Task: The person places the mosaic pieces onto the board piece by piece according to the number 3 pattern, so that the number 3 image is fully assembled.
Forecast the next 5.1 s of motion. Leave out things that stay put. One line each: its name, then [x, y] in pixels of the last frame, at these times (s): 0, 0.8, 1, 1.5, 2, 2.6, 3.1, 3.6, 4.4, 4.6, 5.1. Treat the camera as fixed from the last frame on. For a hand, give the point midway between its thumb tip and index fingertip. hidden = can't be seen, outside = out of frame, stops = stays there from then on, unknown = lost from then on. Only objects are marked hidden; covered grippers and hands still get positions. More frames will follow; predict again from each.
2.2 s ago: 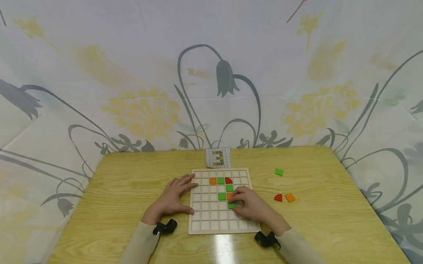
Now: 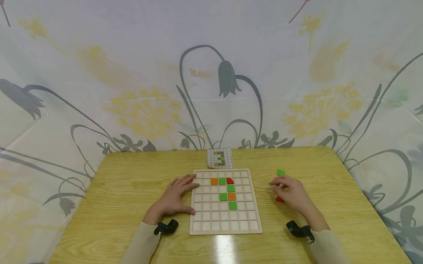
red quarter-circle mosaic tile: [279, 199] [279, 199] [279, 199] [280, 198] [280, 197] [283, 195] [276, 193] [265, 198] [244, 211] [240, 212] [237, 213]
right hand: [272, 186] [288, 194] [284, 195] [280, 197] [280, 197] [280, 194] [274, 194] [263, 199] [241, 211] [237, 212] [235, 216]

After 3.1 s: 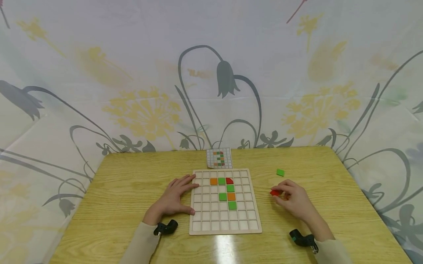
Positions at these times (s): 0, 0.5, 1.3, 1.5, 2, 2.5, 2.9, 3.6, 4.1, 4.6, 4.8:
red quarter-circle mosaic tile: [275, 193] [264, 198] [243, 210] [240, 212] [237, 213] [236, 215] [234, 216] stops
right hand: [273, 194] [263, 199] [240, 211] [237, 212] stops

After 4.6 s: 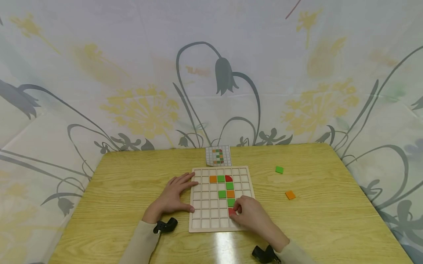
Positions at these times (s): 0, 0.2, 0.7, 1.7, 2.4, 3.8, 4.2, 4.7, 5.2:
right hand: [234, 214] [235, 213] [235, 213] [233, 212] [272, 186] [281, 170] [279, 170] [280, 171] [273, 174]

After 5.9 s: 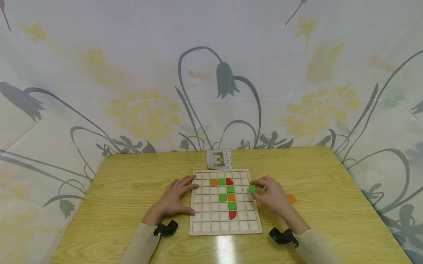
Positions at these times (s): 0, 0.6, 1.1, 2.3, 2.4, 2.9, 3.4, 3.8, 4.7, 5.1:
green square mosaic tile: [252, 189] [230, 209] [225, 215] stops
right hand: [252, 189] [230, 209] [226, 216] [226, 216] [227, 216] [226, 217] [234, 208] [262, 193] [286, 192] [287, 195]

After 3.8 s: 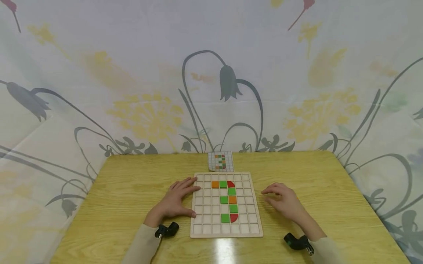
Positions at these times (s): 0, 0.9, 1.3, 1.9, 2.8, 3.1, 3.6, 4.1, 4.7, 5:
orange square mosaic tile: [292, 202] [292, 202] [292, 202] [293, 203] [293, 201] [292, 201] [292, 200] [290, 198] [280, 197] [271, 199]
right hand: [264, 196] [288, 195] [289, 198] [289, 201] [289, 199] [288, 199] [288, 198] [286, 198] [276, 197] [267, 200]

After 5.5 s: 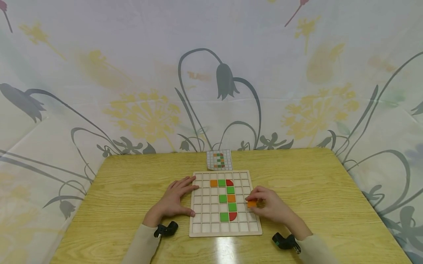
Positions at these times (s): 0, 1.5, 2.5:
orange square mosaic tile: [252, 204] [218, 217] hidden
right hand: [249, 204] [217, 218] unknown

